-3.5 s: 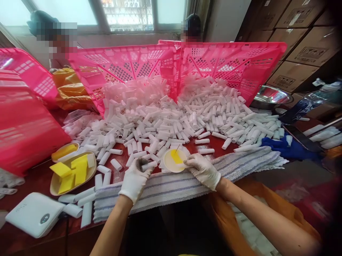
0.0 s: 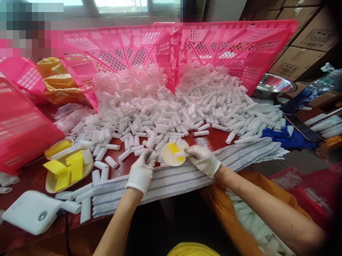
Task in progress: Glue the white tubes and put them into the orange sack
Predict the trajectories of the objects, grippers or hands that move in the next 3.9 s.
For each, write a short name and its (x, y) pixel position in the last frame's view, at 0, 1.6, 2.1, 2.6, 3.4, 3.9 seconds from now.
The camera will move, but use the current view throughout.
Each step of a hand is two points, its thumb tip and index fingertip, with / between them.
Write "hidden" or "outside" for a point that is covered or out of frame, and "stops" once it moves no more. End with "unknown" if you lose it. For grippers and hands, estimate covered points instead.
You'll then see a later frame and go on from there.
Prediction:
white tube: (201, 133) (201, 133) (201, 135) (176, 147) (179, 152) (182, 156)
white tube: (140, 151) (140, 151) (140, 151) (149, 156) (153, 161) (153, 163)
left hand: (158, 155)/(155, 153) (174, 168)/(176, 161) (145, 155)/(145, 149) (156, 153)/(153, 153) (156, 161)/(155, 156) (159, 162)/(156, 157)

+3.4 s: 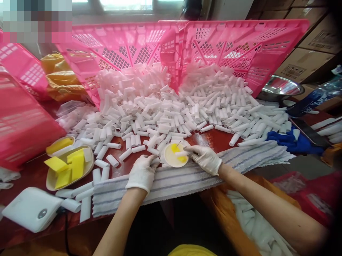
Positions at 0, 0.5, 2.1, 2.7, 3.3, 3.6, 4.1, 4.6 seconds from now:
white tube: hidden hidden hidden hidden (183, 150) (182, 153) (185, 154) (185, 157)
white tube: hidden hidden hidden (154, 154) (161, 149) (160, 150) (159, 153) (156, 159)
left hand: (158, 161)/(157, 157) (161, 163)/(158, 157) (160, 161)/(162, 153) (158, 155)/(155, 150) (162, 150)/(159, 146) (162, 150)/(158, 147) (163, 153)/(159, 148) (161, 158)/(159, 155)

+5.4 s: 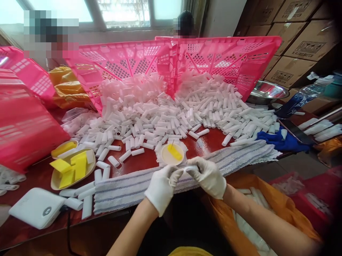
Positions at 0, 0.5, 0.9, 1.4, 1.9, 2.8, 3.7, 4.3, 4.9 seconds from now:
white tube: (203, 132) (203, 132) (202, 135) (178, 148) (174, 148) (180, 152) (179, 152) (187, 158) (201, 173)
white tube: (137, 151) (137, 151) (137, 152) (147, 155) (151, 159) (153, 159) (160, 150) (172, 164) (187, 175)
left hand: (180, 170)/(181, 172) (166, 162)/(166, 157) (146, 154)/(146, 152) (152, 154)/(150, 149) (155, 158)/(153, 155) (157, 159)/(155, 154) (162, 151)/(160, 148) (179, 166)/(177, 161) (184, 165)/(187, 166)

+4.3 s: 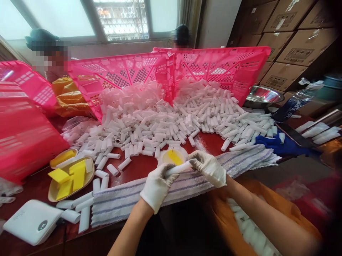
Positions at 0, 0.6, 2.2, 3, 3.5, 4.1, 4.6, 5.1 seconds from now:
white tube: (184, 166) (198, 181) hidden hidden hidden hidden hidden hidden
white tube: (171, 171) (186, 183) hidden hidden hidden hidden hidden hidden
thin stick: (173, 150) (173, 150) (173, 150) (173, 150) (178, 151) (183, 160) (184, 160) (187, 160)
left hand: (178, 174)/(175, 169) (183, 172)/(186, 173) (147, 158)/(150, 150) (151, 167)/(160, 158) (154, 165)/(160, 155) (154, 165)/(160, 153) (154, 165)/(160, 157) (154, 166)/(163, 155)
right hand: (188, 160)/(188, 161) (205, 169)/(204, 178) (188, 122)/(189, 119) (174, 142)/(176, 147) (182, 140)/(183, 144) (189, 158)/(187, 158) (186, 155)/(187, 156) (194, 158)/(194, 160)

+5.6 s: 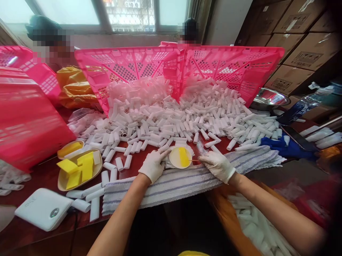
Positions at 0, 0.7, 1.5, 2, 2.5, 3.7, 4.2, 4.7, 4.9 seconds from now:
thin stick: (194, 160) (186, 145) stops
white tube: hidden hidden (217, 140) (195, 150) (189, 155) (192, 164) (192, 174) hidden hidden
white tube: hidden hidden (152, 152) (155, 158) (159, 160) (177, 167) (182, 175) hidden hidden
left hand: (163, 162)/(171, 151) (163, 158)/(168, 151) (159, 153)/(158, 146) (159, 157)/(158, 153) (162, 160)/(161, 153) (184, 170)/(180, 164) (183, 163)/(186, 177) (166, 156)/(166, 149) (162, 155)/(164, 150)
right hand: (204, 160)/(200, 160) (192, 141)/(191, 142) (211, 144)/(212, 142) (202, 146)/(198, 146) (196, 157)/(192, 151) (200, 158)/(197, 157) (195, 169)/(197, 175) unknown

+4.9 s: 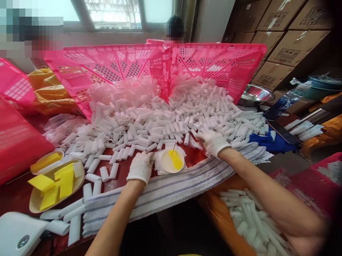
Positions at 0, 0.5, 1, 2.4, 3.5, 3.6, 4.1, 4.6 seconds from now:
white tube: (152, 156) (146, 163) (150, 166) (168, 178) hidden hidden hidden hidden
white tube: (201, 137) (183, 152) (178, 159) (182, 170) hidden hidden hidden hidden
white tube: (209, 151) (209, 151) (209, 151) (209, 151) (209, 151) (210, 152) (207, 161) (156, 168)
white tube: hidden hidden hidden hidden hidden hidden (219, 137) (178, 155)
left hand: (151, 160)/(154, 154) (151, 161)/(146, 159) (152, 166)/(151, 162) (175, 180)/(172, 173) (213, 168)/(207, 169) (214, 158)/(206, 155) (206, 163)/(204, 156) (157, 170)/(155, 163)
right hand: (197, 139)/(197, 139) (188, 147)/(185, 147) (186, 161)/(182, 157) (187, 161)/(185, 164) unknown

